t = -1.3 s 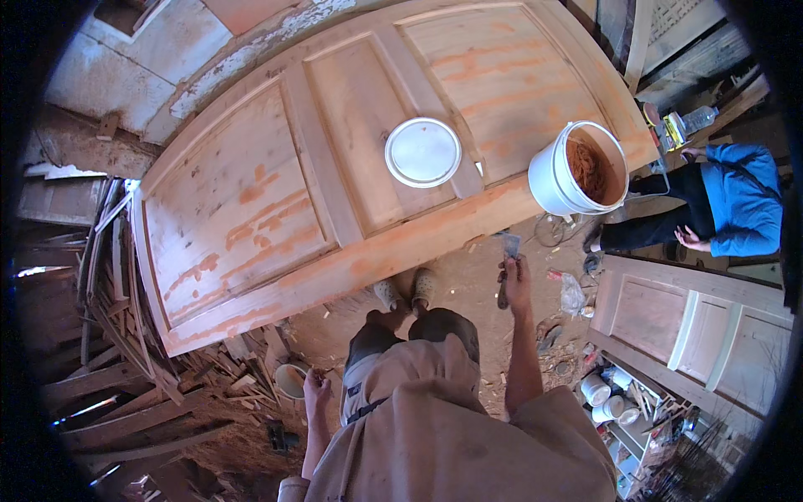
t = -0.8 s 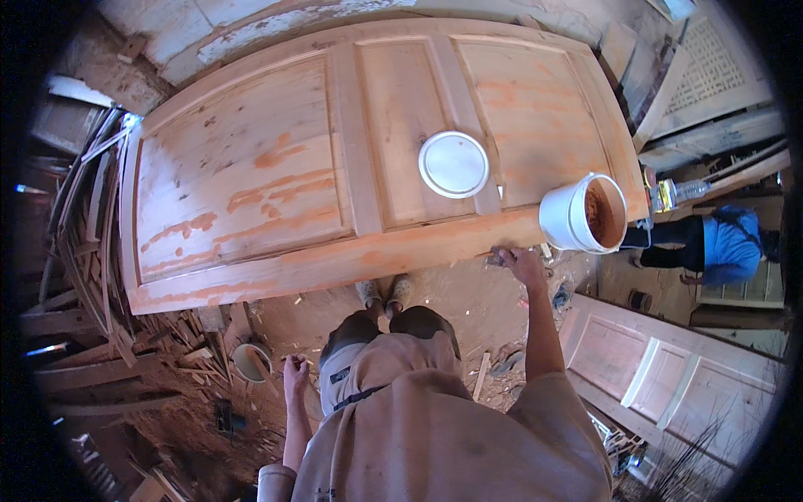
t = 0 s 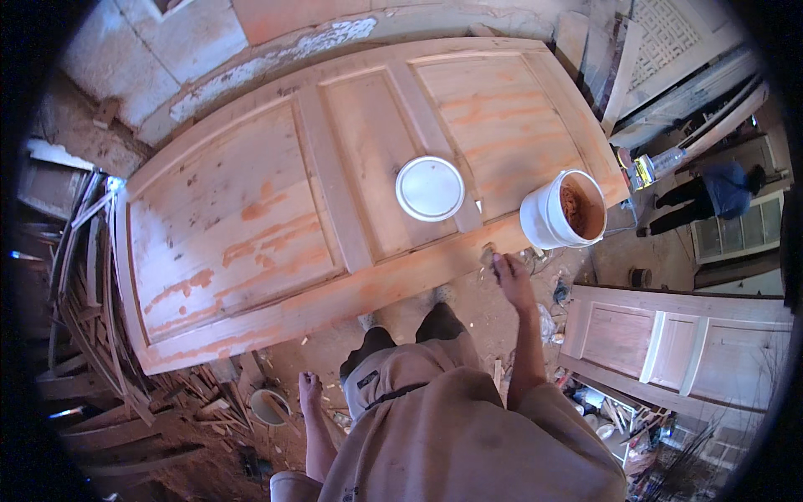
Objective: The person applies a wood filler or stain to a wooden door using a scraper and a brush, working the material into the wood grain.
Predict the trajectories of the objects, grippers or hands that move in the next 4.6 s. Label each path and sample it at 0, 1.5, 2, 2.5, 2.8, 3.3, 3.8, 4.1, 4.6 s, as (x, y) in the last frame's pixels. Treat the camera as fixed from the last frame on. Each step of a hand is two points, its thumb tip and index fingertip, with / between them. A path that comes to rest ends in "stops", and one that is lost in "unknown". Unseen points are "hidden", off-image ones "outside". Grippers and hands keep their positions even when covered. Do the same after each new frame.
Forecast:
metal putty knife with dark handle: (493, 261) (570, 192) (581, 204) (567, 197) (557, 194) (598, 203) (606, 210) (611, 197) (596, 234)
left hand: (314, 374)/(313, 374) (403, 379)/(400, 381) (409, 382)/(406, 382) (410, 379)/(406, 378) (410, 378)/(405, 377) (412, 377)/(408, 376) (407, 363)/(403, 364) (413, 361)/(409, 361) (421, 378)/(418, 378)
right hand: (500, 256)/(499, 271) (578, 201)/(574, 195) (587, 207)/(581, 203) (576, 198)/(573, 197) (566, 196)/(565, 195) (614, 202)/(608, 206) (606, 231)/(612, 221) (613, 205)/(612, 196) (604, 232)/(590, 232)

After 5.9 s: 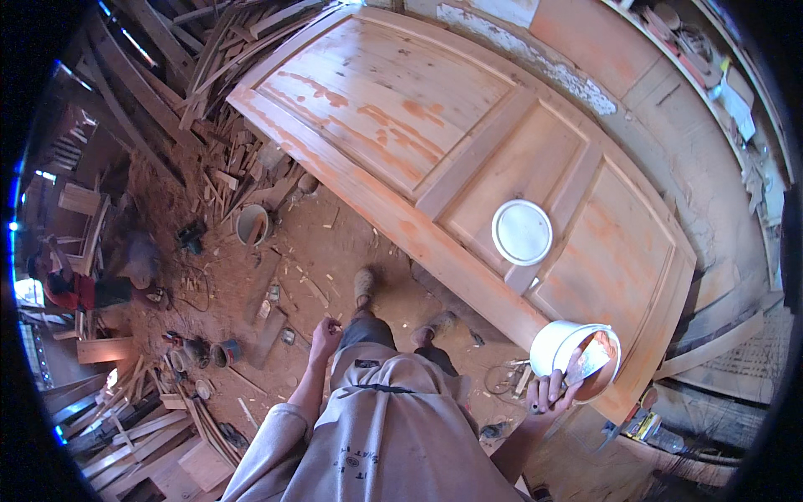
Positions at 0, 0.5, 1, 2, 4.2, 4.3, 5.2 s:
metal putty knife with dark handle: (575, 373) (460, 282) (364, 194) (386, 102) (377, 108) (377, 106) (392, 97)
left hand: (340, 331)/(338, 324) (287, 315)/(286, 312) (266, 316)/(264, 314) (246, 181)/(247, 181) (241, 219)/(243, 219) (242, 217)/(244, 217) (241, 213)/(243, 212)
right hand: (582, 380)/(576, 350) (472, 289)/(454, 255) (375, 190)/(359, 175) (397, 98)/(391, 96) (377, 108)/(387, 101) (378, 106)/(386, 100) (391, 100)/(399, 92)

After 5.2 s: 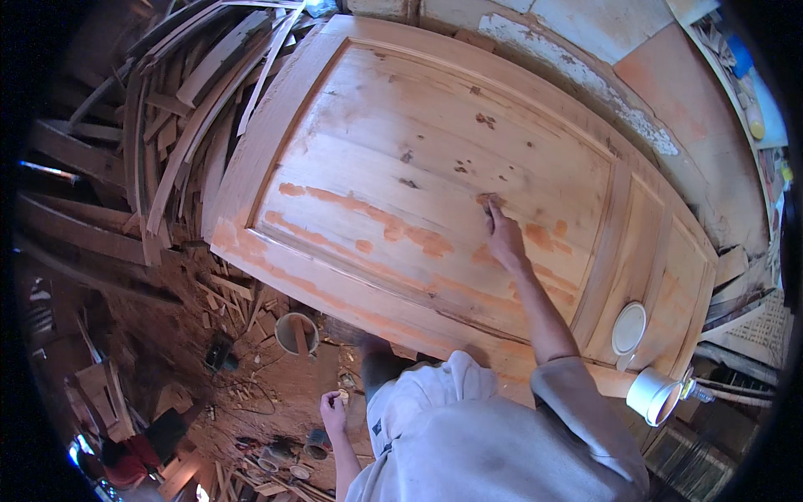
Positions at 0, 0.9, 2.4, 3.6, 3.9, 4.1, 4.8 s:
metal putty knife with dark handle: (488, 211) (495, 213) (503, 203) (514, 197) (511, 166) (514, 174) (467, 177)
right hand: (491, 220)/(493, 200) (499, 221)/(493, 209) (505, 206)/(506, 195) (519, 198)/(517, 184) (517, 168)/(514, 169) (519, 178)/(517, 180) (467, 184)/(472, 165)

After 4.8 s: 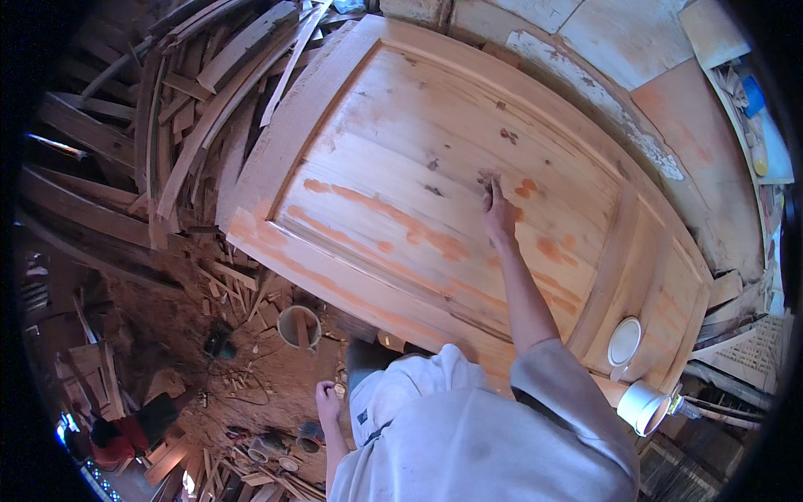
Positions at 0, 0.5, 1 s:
left hand: (330, 389)/(331, 386) (295, 357)/(295, 353) (275, 337)/(276, 334)
right hand: (488, 195)/(494, 178) (476, 213)/(482, 201) (503, 185)/(503, 181)

